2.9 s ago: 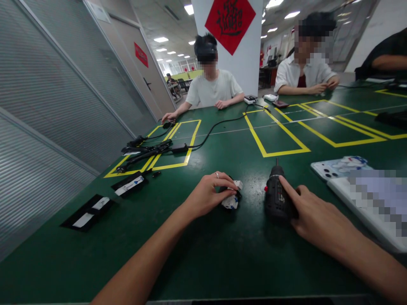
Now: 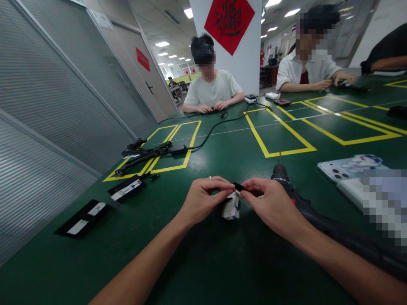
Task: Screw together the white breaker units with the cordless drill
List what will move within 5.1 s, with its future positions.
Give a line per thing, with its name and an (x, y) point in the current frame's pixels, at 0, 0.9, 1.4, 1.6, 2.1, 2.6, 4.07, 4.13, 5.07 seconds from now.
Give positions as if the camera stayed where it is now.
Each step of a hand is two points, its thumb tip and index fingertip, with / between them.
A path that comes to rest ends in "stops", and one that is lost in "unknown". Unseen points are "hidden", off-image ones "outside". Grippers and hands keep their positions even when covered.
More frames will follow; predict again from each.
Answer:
white breaker unit: (231, 206) (231, 206) (231, 206) (231, 206) (231, 206) (234, 204) (238, 200) (238, 201) hidden
small black plastic clip: (238, 186) (237, 189) (233, 192) (206, 168) (185, 172) (196, 170) stops
black plastic housing: (218, 211) (218, 211) (218, 211) (218, 211) (218, 211) (223, 205) (162, 218) stops
left hand: (231, 191)/(236, 189) (233, 191)/(234, 188) (228, 193)/(232, 190) (203, 173)/(204, 170) (184, 168)/(182, 165) (236, 229)/(237, 187) (215, 215)/(210, 186) (239, 213)/(235, 184) unknown
right hand: (241, 192)/(237, 190) (243, 195)/(236, 191) (240, 194)/(232, 186) (242, 192)/(236, 180) (244, 192)/(237, 180) (234, 218)/(232, 179) (234, 215)/(237, 172) (234, 220)/(234, 174) (229, 209)/(233, 173)

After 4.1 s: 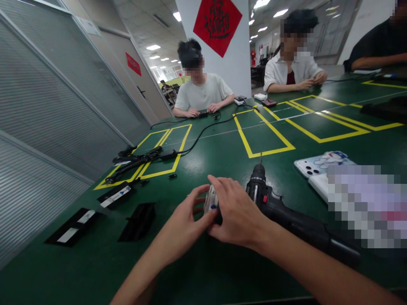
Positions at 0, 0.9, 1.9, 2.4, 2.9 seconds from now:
white breaker unit: (212, 202) hidden (132, 211) (135, 214) (137, 216)
right hand: (212, 219)/(210, 178) (208, 210)/(209, 177) (180, 196)/(184, 186) (172, 185)/(172, 186) (192, 172)/(189, 168)

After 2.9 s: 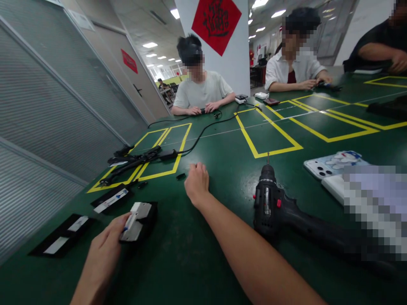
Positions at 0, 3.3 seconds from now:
white breaker unit: (135, 221) (127, 225)
left hand: (121, 219)/(127, 213) (128, 226)/(129, 214)
right hand: (194, 173)/(191, 169) (127, 222)/(146, 196)

